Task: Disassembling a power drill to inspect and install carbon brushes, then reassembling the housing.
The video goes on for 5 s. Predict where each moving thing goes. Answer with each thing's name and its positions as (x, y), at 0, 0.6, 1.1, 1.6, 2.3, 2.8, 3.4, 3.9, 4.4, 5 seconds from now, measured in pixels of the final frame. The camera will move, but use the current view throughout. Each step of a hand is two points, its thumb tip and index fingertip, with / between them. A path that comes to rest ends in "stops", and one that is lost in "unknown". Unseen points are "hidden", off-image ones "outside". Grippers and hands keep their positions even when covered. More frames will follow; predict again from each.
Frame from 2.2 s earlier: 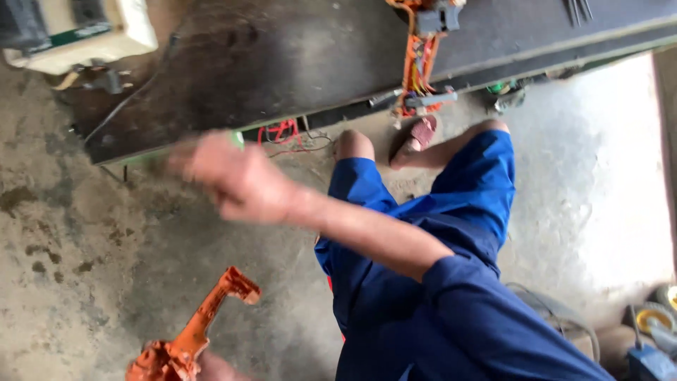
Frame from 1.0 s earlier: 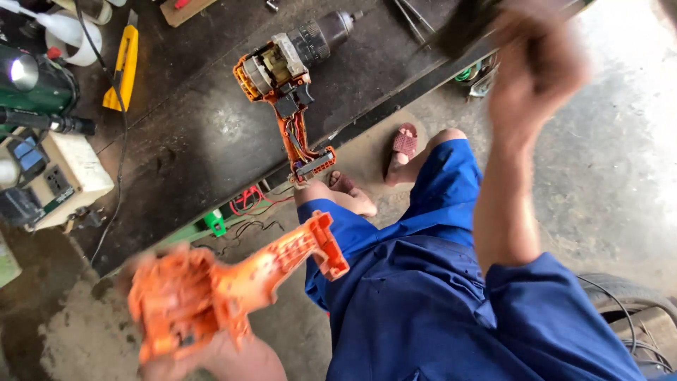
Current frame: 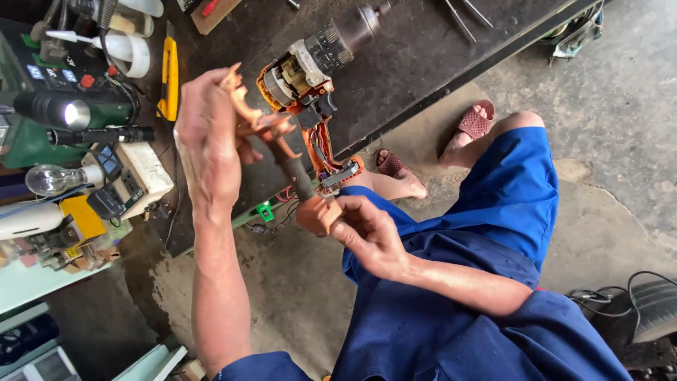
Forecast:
orange power drill body with chuck: (305, 79) (305, 79) (305, 79) (305, 79) (305, 79) (305, 79) (283, 113) (305, 140) (327, 124) (318, 130)
orange drill housing half: (273, 138) (291, 112) (298, 101) (304, 102) (322, 99) (325, 89) (282, 130) (275, 148) (288, 150) (282, 135)
left hand: (235, 89)/(238, 86) (281, 122)/(251, 69) (290, 107)/(260, 61) (296, 107)/(266, 63) (312, 109)/(285, 55) (324, 126)/(277, 62) (364, 191)/(303, 178) (336, 180)/(275, 189) (329, 184)/(273, 181) (326, 168)/(271, 169)
right hand: (330, 232)/(327, 211) (349, 202)/(335, 195) (361, 206)/(349, 194) (348, 216)/(335, 203) (345, 211)/(330, 206) (361, 204)/(359, 198) (363, 173)/(337, 189) (347, 211)/(340, 233) (344, 193)/(339, 213) (345, 207)/(331, 206)

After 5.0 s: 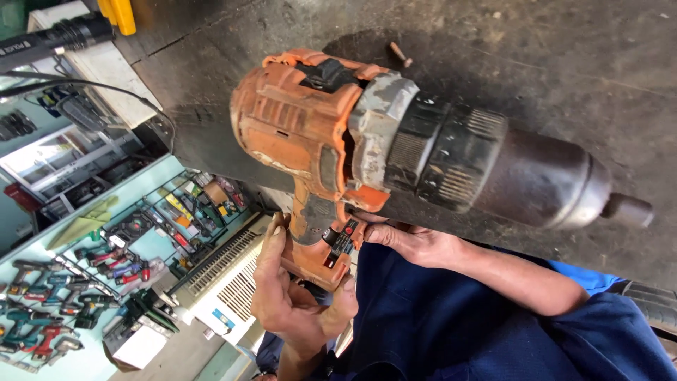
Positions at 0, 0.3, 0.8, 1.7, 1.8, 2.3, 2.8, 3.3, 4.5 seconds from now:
orange power drill body with chuck: (365, 143) (357, 131) (355, 116) (371, 111) (368, 113) (359, 108) (358, 119) (337, 110) (336, 120)
orange drill housing half: (299, 159) (302, 148) (306, 145) (321, 119) (318, 123) (320, 130) (327, 151) (316, 146) (331, 173)
left hand: (350, 277)/(274, 232) (364, 277)/(289, 227) (358, 225)/(301, 181) (331, 201)/(337, 192) (330, 211)/(339, 204) (332, 217)/(340, 200) (347, 248)/(359, 231) (339, 230)/(352, 203) (322, 199)/(324, 193)
right hand: (371, 238)/(357, 215) (373, 236)/(360, 210) (369, 228)/(359, 204) (365, 228)/(360, 210) (365, 228)/(361, 213) (366, 236)/(361, 226) (385, 248)/(380, 237) (391, 244)/(387, 232) (441, 271)/(454, 248)

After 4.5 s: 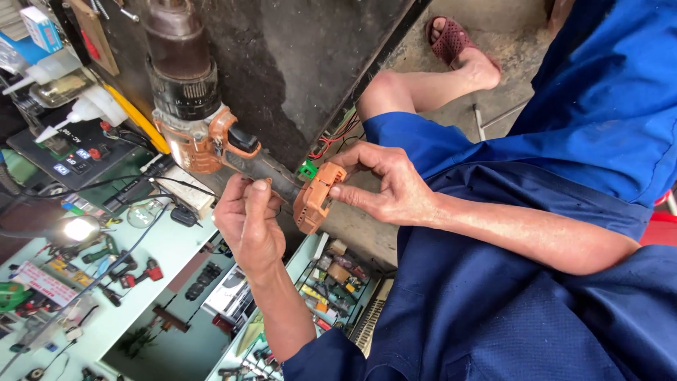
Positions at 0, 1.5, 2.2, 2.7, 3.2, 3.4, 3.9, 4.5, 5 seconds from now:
orange power drill body with chuck: (196, 125) (194, 139) (206, 131) (207, 129) (209, 138) (232, 163) (227, 242) (202, 210) (178, 226)
orange drill housing half: (206, 153) (211, 162) (227, 156) (219, 157) (230, 168) (252, 189) (258, 244) (231, 218) (204, 228)
left hand: (258, 187)/(260, 183) (164, 189)/(160, 141) (188, 168)/(200, 140) (193, 160)/(192, 109) (223, 156)/(202, 129) (259, 174)/(228, 152) (267, 243)/(211, 229) (203, 281)/(188, 240) (136, 267)/(168, 207)
right hand: (330, 191)/(329, 168) (323, 212)/(334, 180) (334, 199)/(343, 175) (308, 220)/(335, 174) (324, 215)/(340, 163) (352, 218)/(357, 164) (335, 219)/(286, 128) (185, 162)/(204, 84) (87, 150)/(125, 120)

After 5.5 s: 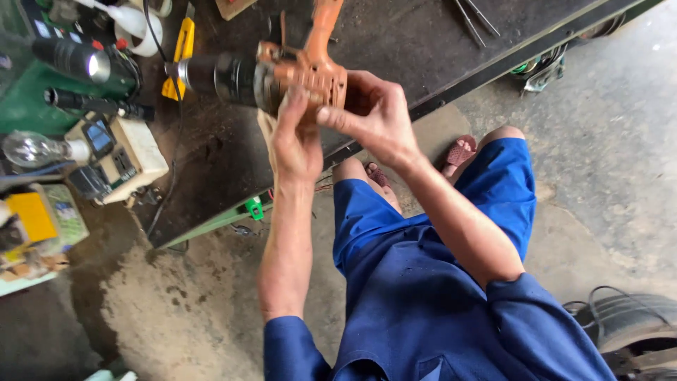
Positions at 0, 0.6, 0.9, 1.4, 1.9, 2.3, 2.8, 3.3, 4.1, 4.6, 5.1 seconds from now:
orange power drill body with chuck: (286, 83) (306, 122) (308, 119) (275, 107) (308, 94) (351, 101) (372, 103) (356, 143) (306, 137) (345, 188) (332, 211)
orange drill housing half: (315, 79) (294, 133) (296, 131) (306, 111) (299, 128) (336, 137) (362, 131) (337, 166) (303, 158) (331, 209) (316, 229)
left hand: (300, 94)/(301, 74) (316, 105)/(315, 74) (319, 109)/(311, 79) (307, 114)/(263, 74) (321, 134)/(276, 70) (342, 154)/(296, 82) (360, 153)/(320, 90) (349, 164)/(311, 122) (291, 138)/(267, 121) (357, 205)/(312, 171) (351, 222)/(311, 186)
right hand: (319, 117)/(326, 80) (296, 147)/(350, 101) (301, 145)/(347, 97) (311, 154)/(313, 113) (331, 145)/(320, 54) (353, 134)/(333, 71) (372, 150)/(358, 79) (356, 187)/(357, 105) (370, 152)/(415, 57) (361, 209)/(346, 146) (351, 215)/(343, 177)

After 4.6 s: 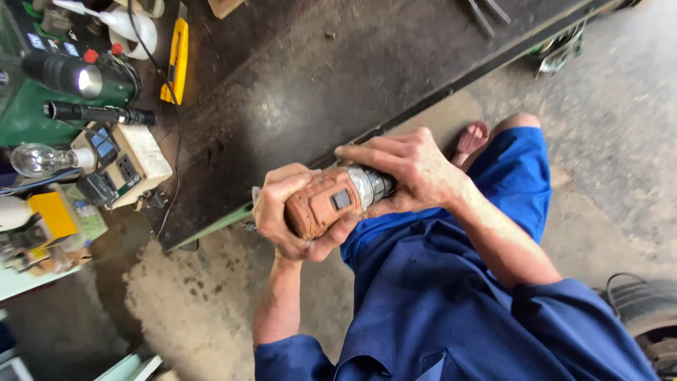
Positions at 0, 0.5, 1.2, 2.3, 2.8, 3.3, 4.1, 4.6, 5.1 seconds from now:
orange power drill body with chuck: (344, 196) (332, 217) (329, 85) (310, 59) (303, 60) (298, 59) (294, 51) (255, 19) (306, 58)
orange drill housing half: (330, 217) (317, 236) (317, 108) (294, 70) (286, 65) (283, 70) (279, 65) (240, 29) (290, 61)
left hand: (356, 216)/(308, 181) (351, 231)/(309, 194) (297, 54)/(285, 93) (288, 2)/(277, 19) (194, 80)/(194, 77) (242, 124)/(222, 104) (238, 118)/(219, 103) (180, 39)/(181, 46) (262, 59)/(259, 59)
right hand: (360, 219)/(344, 153) (352, 220)/(342, 182) (348, 109)/(352, 57) (340, 21)/outside (333, 5)/(334, 9) (274, 61)/(263, 57) (260, 51)/(253, 52) (321, 8)/(315, 2) outside

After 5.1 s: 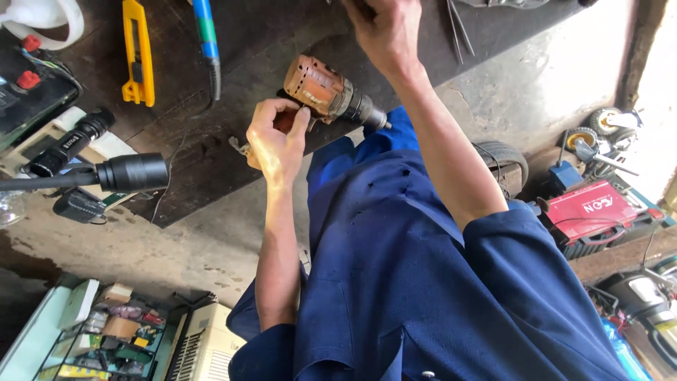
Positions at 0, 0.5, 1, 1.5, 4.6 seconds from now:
left hand: (302, 111)/(299, 111) (302, 101)/(298, 107) (307, 102)/(302, 102) (306, 98)/(297, 101) (279, 156)/(253, 138)
right hand: outside/(362, 14) (344, 5)/(359, 20) (324, 58)/(333, 60) (319, 59)/(336, 61) (377, 59)/(392, 81)

